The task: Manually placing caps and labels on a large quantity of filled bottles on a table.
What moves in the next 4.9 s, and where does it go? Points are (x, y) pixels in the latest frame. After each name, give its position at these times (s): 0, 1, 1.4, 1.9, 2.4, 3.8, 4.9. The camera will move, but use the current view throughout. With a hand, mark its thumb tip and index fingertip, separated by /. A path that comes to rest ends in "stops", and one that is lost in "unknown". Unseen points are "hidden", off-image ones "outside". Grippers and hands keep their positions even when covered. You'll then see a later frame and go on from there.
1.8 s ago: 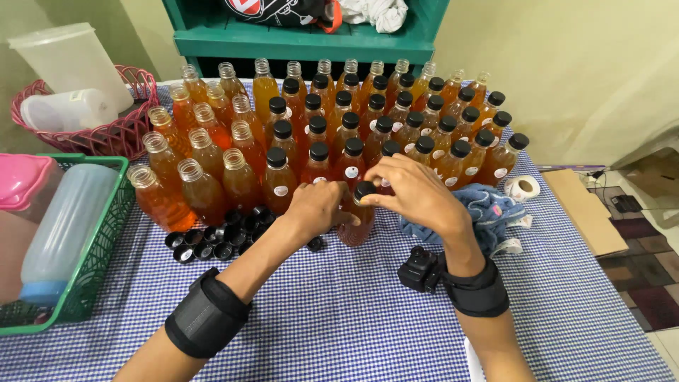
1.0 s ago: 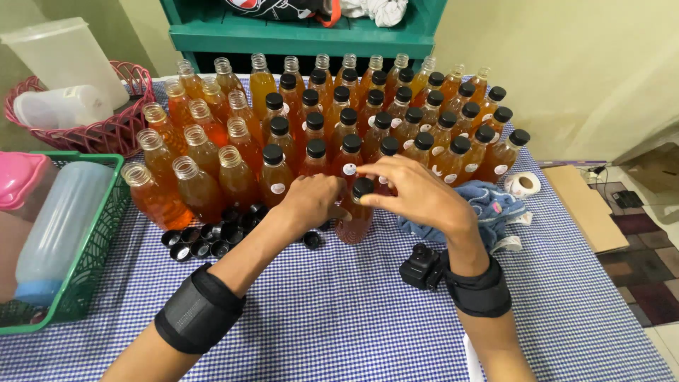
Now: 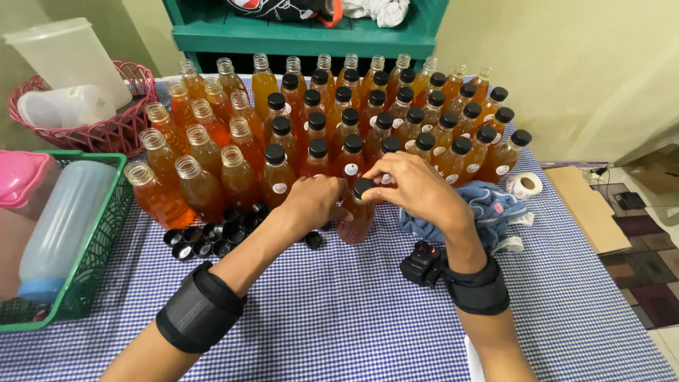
right hand: (364, 199)/(371, 177) (365, 200)/(373, 178) (366, 199)/(357, 165) (363, 200)/(363, 174) (364, 203)/(356, 175) (365, 209)/(361, 176) (363, 203)/(378, 178)

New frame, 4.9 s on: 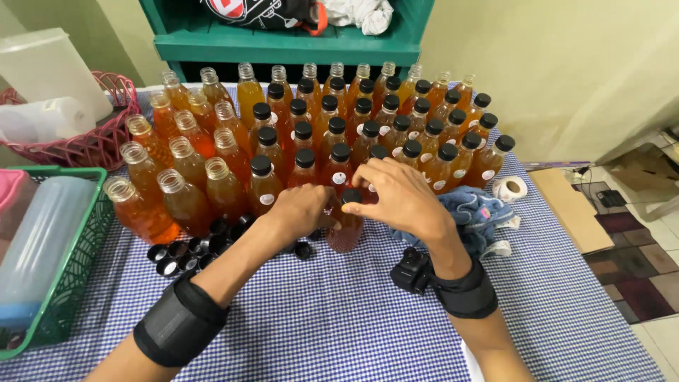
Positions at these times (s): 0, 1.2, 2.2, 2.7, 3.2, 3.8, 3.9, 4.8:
white label backing strip: (467, 365) (467, 365) (475, 326) (476, 316) (474, 306) (456, 302) (445, 297) (440, 296)
left hand: (336, 227)/(327, 205) (331, 229)/(314, 212) (454, 286)/(451, 263) (460, 274)/(457, 256) (468, 256)/(466, 251) (457, 252)/(456, 245) (459, 253)/(458, 244) (461, 258)/(460, 249)
right hand: (348, 211)/(363, 186) (360, 187)/(356, 166) (500, 292)/(511, 278) (495, 268)/(493, 264) (491, 247)/(493, 244) (480, 250)/(480, 236) (478, 250)/(480, 237) (480, 254)/(485, 245)

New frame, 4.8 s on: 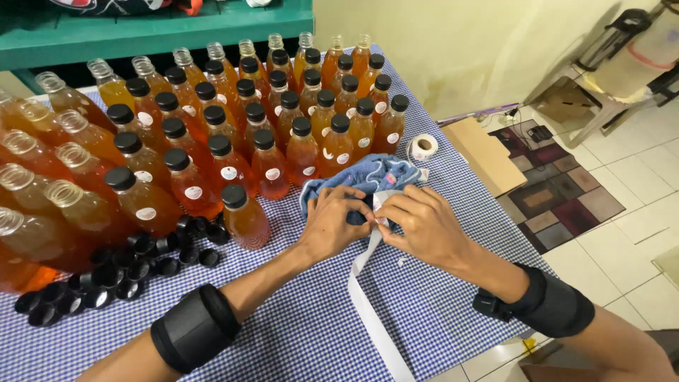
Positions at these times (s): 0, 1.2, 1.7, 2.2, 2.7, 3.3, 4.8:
white label backing strip: (356, 274) (370, 278) (370, 278) (373, 286) (305, 380) stops
round white sticker: (380, 218) (376, 214) (376, 217) (368, 216) (276, 240) (224, 237) (242, 240)
left hand: (371, 232)/(371, 222) (369, 235)/(365, 228) (371, 242)/(364, 229) (359, 233)/(358, 228) (272, 242)/(276, 236) (226, 248)/(221, 236) (231, 241)/(217, 208)
right hand: (380, 227)/(383, 217) (382, 231)/(386, 222) (385, 230)/(390, 223) (380, 222)/(387, 218) (285, 253)/(278, 246) (230, 241)/(237, 230) (248, 241)/(253, 232)

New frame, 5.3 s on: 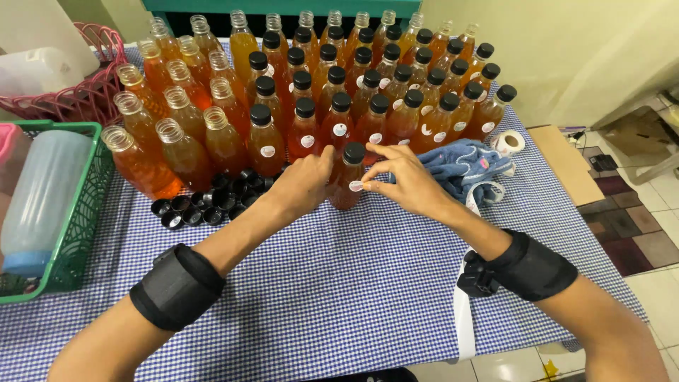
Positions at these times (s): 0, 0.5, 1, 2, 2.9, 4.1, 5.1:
black bottle cap: (353, 153) (359, 155) (360, 155) (362, 157) stops
blue cloth: (464, 169) (464, 169) (464, 169) (464, 169) (463, 172) (432, 180) (433, 180)
left hand: (337, 187)/(327, 157) (349, 194)/(334, 166) (358, 188)/(335, 163) (361, 190)/(337, 164) (356, 162)/(375, 137) (360, 149)/(360, 143) (355, 159)/(358, 149)
right hand: (366, 189)/(364, 182) (365, 191)/(365, 184) (367, 192)/(367, 188) (367, 188)/(382, 176) (402, 181)/(400, 179) (379, 176)/(377, 163) (385, 181)/(377, 166)

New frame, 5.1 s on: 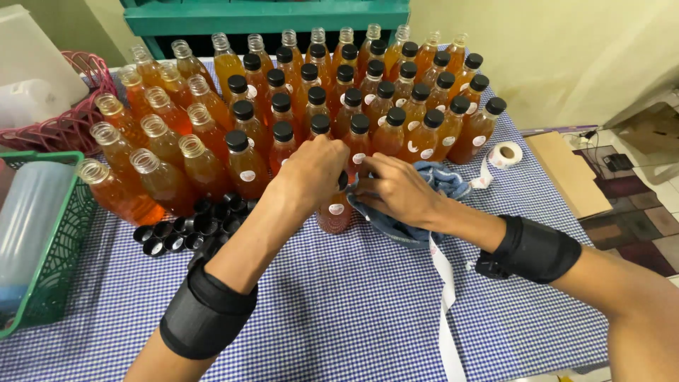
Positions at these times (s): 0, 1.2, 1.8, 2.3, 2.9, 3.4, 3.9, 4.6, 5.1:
bottle of amber drink: (335, 209) (331, 208) (329, 208) (322, 210) (321, 209) (312, 213) (307, 214) (235, 81) (170, 14)
black bottle cap: (342, 180) (338, 178) (336, 177) (328, 180) (328, 178) (315, 180) (312, 184) (227, 11) outside
round white sticker: (336, 209) (331, 208) (331, 209) (317, 208) (317, 207) (314, 213) (311, 214) (240, 82) (174, 12)
blue cloth: (411, 204) (410, 206) (409, 206) (411, 210) (405, 213) (396, 214) stops
left hand: (330, 182)/(333, 172) (330, 185)/(330, 169) (333, 188)/(328, 170) (322, 187)/(328, 173) (323, 185)/(324, 170) (316, 191)/(303, 173) (302, 194)/(301, 173) (217, 36)/outside outside
right hand: (362, 204)/(353, 189) (354, 189)/(351, 181) (356, 192)/(352, 178) (355, 207)/(350, 197) (355, 218)/(359, 199) (323, 206)/(333, 168) (316, 205)/(319, 169) (253, 44)/outside outside

